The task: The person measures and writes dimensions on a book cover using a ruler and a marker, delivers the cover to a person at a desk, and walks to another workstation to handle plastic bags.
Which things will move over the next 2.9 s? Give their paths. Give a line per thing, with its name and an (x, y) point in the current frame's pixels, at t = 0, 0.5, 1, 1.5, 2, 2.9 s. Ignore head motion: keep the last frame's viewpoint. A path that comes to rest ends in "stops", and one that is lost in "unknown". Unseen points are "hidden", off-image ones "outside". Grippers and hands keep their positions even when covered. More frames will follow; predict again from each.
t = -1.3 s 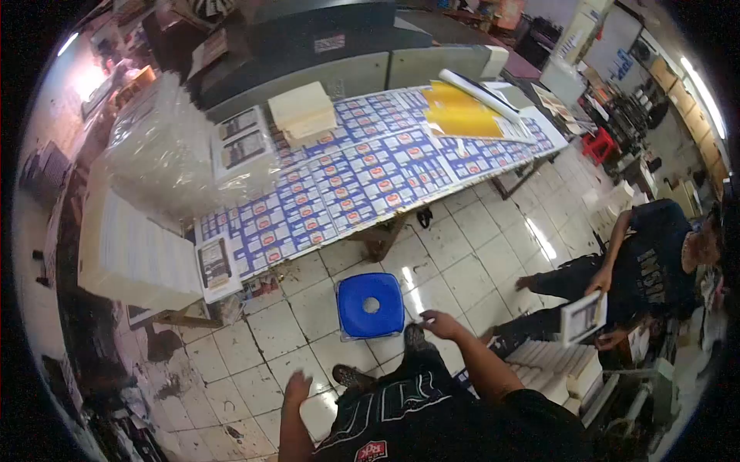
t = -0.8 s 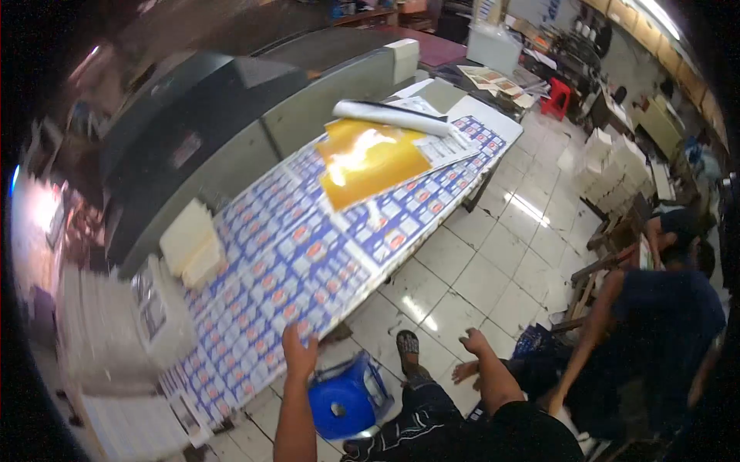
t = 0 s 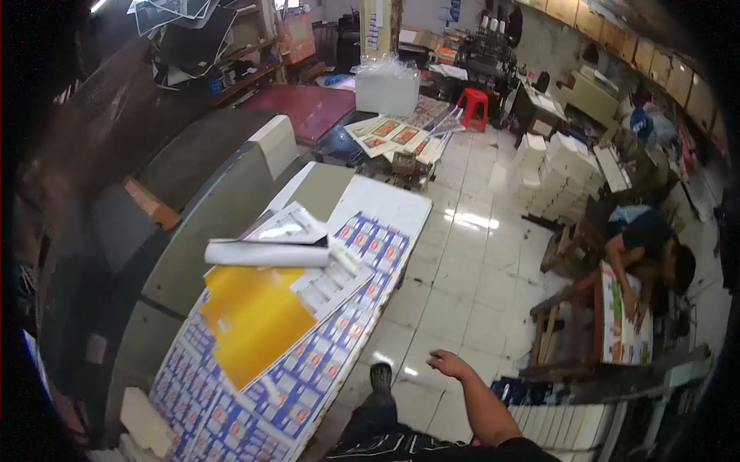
grey box of clear plastic bags: (387, 88) (387, 88) (387, 88) (389, 85) (418, 98) (436, 235)

